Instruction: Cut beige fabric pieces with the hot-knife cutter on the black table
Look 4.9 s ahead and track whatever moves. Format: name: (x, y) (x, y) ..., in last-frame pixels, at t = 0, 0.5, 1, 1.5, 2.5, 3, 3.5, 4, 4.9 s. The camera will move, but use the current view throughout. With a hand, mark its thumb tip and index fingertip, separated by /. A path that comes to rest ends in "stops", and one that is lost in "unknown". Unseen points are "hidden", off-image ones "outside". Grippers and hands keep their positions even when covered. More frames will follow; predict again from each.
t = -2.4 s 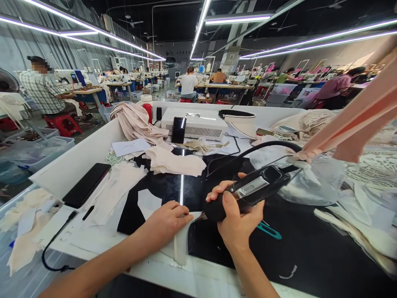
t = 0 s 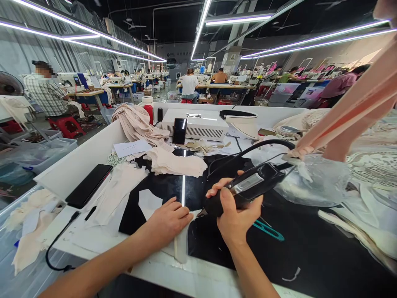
black hot-knife cutter: (246, 189) (247, 188) (253, 187) (249, 187) (251, 190) (256, 202) (246, 192) (233, 185) (236, 194)
beige fabric piece: (178, 234) (179, 234) (179, 233) (179, 231) (170, 210) stops
left hand: (184, 220)/(191, 218) (185, 220)/(193, 218) (184, 219)/(192, 218) (182, 221)/(191, 216) (174, 225)/(184, 226) (182, 234)/(187, 225) (190, 253)/(191, 225) (191, 255)/(192, 226) (186, 255)/(184, 228)
right hand: (218, 184)/(237, 172) (219, 183)/(237, 174) (225, 181)/(246, 173) (221, 181)/(239, 175) (220, 185)/(239, 189) (220, 195)/(244, 189) (215, 184)/(236, 177) (208, 180)/(227, 173) (203, 187)/(226, 181)

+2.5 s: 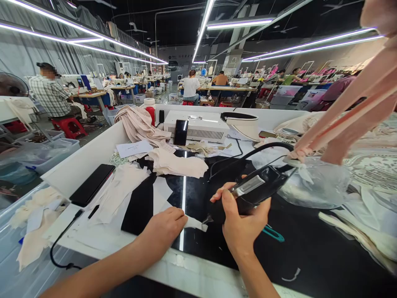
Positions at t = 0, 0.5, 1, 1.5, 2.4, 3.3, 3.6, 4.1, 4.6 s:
black hot-knife cutter: (251, 190) (256, 202) (246, 191) (234, 185) (236, 193) (223, 183) (220, 181) (255, 200) (262, 215)
beige fabric piece: (171, 210) (170, 207) (169, 206) (169, 207) (170, 208) (171, 208) (170, 208) (178, 217) (181, 216)
left hand: (175, 224)/(185, 226) (184, 234)/(188, 225) (191, 253)/(192, 225) (192, 254)/(193, 226) (187, 255)/(185, 228) (187, 256)/(185, 229) (187, 249)/(186, 226) (170, 222)/(175, 219) (177, 231)/(177, 223)
right hand: (221, 185)/(240, 189) (221, 194)/(244, 189) (216, 184)/(236, 177) (209, 180)/(228, 173) (205, 187)/(227, 181) (198, 179)/(218, 171) (196, 177)/(214, 171) (218, 193)/(240, 182) (225, 208)/(246, 195)

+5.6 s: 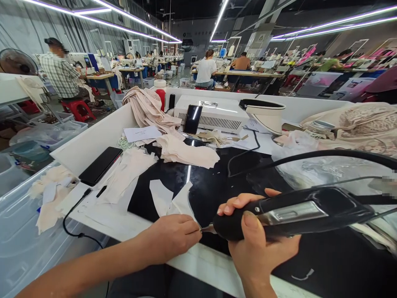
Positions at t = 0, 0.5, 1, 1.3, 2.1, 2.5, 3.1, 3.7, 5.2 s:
black hot-knife cutter: (288, 215) (289, 215) (286, 214) (283, 215) (280, 202) (275, 199) (265, 194) (271, 201) (247, 184)
left hand: (194, 235)/(197, 241) (194, 230)/(194, 228) (191, 228)/(197, 227) (192, 229)/(197, 227) (189, 230)/(198, 231) (188, 229)/(198, 229) (195, 242)/(201, 231) (188, 233)/(191, 224) (188, 235)/(192, 224)
right hand: (241, 203)/(266, 192) (240, 202)/(264, 190) (239, 202)/(264, 189) (238, 202)/(263, 189) (237, 192)/(261, 182) (235, 189)/(259, 180) (228, 186)/(250, 178) (230, 192)/(253, 182) (217, 176)/(240, 170)

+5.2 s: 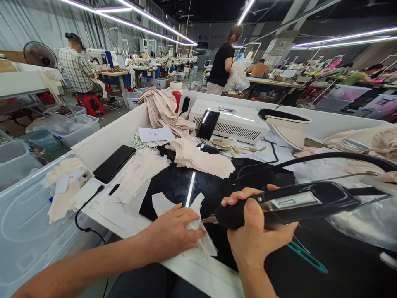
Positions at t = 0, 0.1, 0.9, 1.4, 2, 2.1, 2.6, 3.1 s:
black hot-knife cutter: (282, 206) (283, 206) (295, 216) (299, 211) (275, 196) (271, 193) (275, 189) (322, 194)
beige fabric piece: (192, 220) (194, 224) (192, 244) (194, 244) (196, 243) (196, 242) (192, 245) (189, 249)
left hand: (198, 246)/(203, 235) (201, 255)/(206, 237) (179, 214)/(197, 221) (180, 215)/(197, 225) (184, 216)/(199, 225) (183, 217)/(199, 225) (180, 214)/(198, 218) (202, 235)/(205, 232)
right hand: (246, 192)/(271, 188) (244, 192)/(271, 189) (247, 200)/(271, 195) (249, 195)/(275, 190) (237, 184)/(261, 181) (236, 182)/(260, 180) (236, 182)/(259, 179) (254, 214)/(270, 197)

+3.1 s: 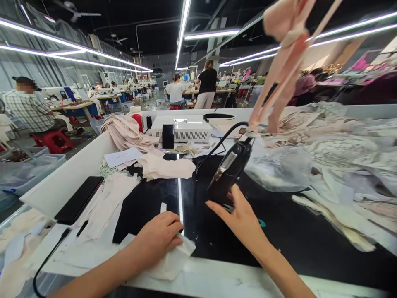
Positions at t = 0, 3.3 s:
beige fabric piece: (171, 258) outside
left hand: (180, 239)/(182, 235) outside

